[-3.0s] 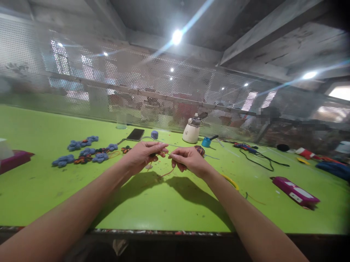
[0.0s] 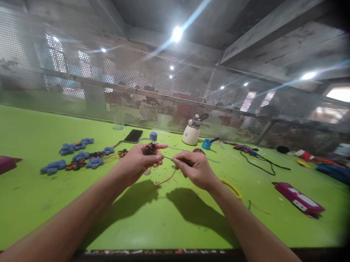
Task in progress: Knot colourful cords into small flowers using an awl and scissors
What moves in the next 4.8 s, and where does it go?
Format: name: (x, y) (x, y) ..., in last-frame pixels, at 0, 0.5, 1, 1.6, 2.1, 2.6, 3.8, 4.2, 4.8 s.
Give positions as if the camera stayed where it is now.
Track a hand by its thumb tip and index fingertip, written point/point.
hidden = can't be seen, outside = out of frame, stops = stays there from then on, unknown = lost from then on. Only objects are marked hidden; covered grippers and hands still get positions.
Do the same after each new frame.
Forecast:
green-handled hook awl: (178, 162) (176, 165) (174, 163) (182, 160) (173, 160) (185, 154) (203, 143) (223, 137) (207, 140)
orange and black cord flower: (149, 149) (156, 154) (150, 150) (144, 146) (152, 150) (156, 156) (140, 162) stops
thin multicoloured cord: (164, 156) (166, 155) (165, 151) (164, 151) (166, 153) (173, 158) (154, 139) (175, 142) (162, 138)
left hand: (166, 158)/(167, 147) (169, 160)/(172, 147) (168, 156)/(167, 142) (160, 152)/(163, 143) (165, 158)/(165, 150) (172, 157)/(172, 166) (108, 113)/(107, 95) (130, 123)/(122, 148) unknown
right hand: (175, 161)/(173, 165) (170, 159)/(171, 164) (172, 159)/(168, 154) (176, 160)/(173, 160) (169, 160)/(168, 157) (179, 153)/(178, 158) (197, 139)/(199, 146) (219, 130)/(216, 137) (203, 137)/(203, 142)

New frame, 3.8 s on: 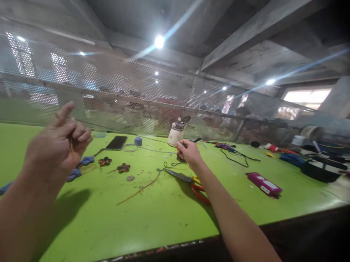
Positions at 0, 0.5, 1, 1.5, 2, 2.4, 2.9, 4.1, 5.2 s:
green-handled hook awl: (183, 144) (200, 138) (186, 141) (190, 141) (184, 144) (179, 146) (173, 149) hidden (147, 174)
thin multicoloured cord: (134, 144) (155, 146) (143, 142) (156, 142) (153, 148) (150, 147) (150, 149) (143, 154) (141, 159)
left hand: (82, 122)/(80, 104) (107, 130)/(98, 155) unknown
right hand: (177, 141)/(180, 148) (195, 132)/(194, 138) (182, 138)/(183, 143) (182, 137)/(185, 142) (176, 141)/(179, 146) (170, 145)/(174, 149) (166, 147)/(169, 154) unknown

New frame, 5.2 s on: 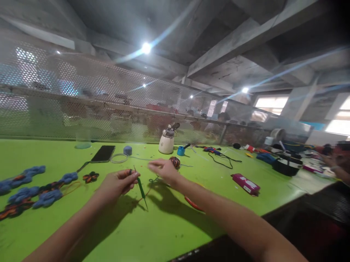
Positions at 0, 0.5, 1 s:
right hand: (149, 165)/(148, 164) (164, 136)/(173, 133) (163, 135)/(171, 132)

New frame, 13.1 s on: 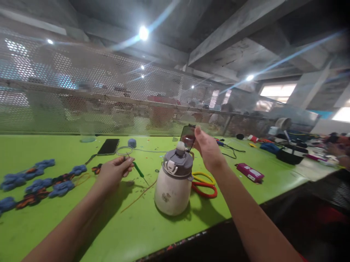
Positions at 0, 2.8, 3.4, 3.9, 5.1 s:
green-handled hook awl: (138, 170) (145, 172) (154, 169) (158, 170) (160, 175)
white bottle with grey flip lid: (174, 185) (162, 135) (167, 135) stops
thin multicoloured cord: (127, 156) (130, 159) (148, 168) (146, 164) (142, 163)
left hand: (137, 160)/(132, 161) (141, 159)/(139, 162) (151, 164)/(152, 172) (150, 167)/(150, 160) (146, 163)/(143, 154)
right hand: (196, 127)/(184, 130) (157, 132)/(158, 133) (150, 172)/(144, 166) (155, 172)/(147, 161) (154, 171)/(145, 164)

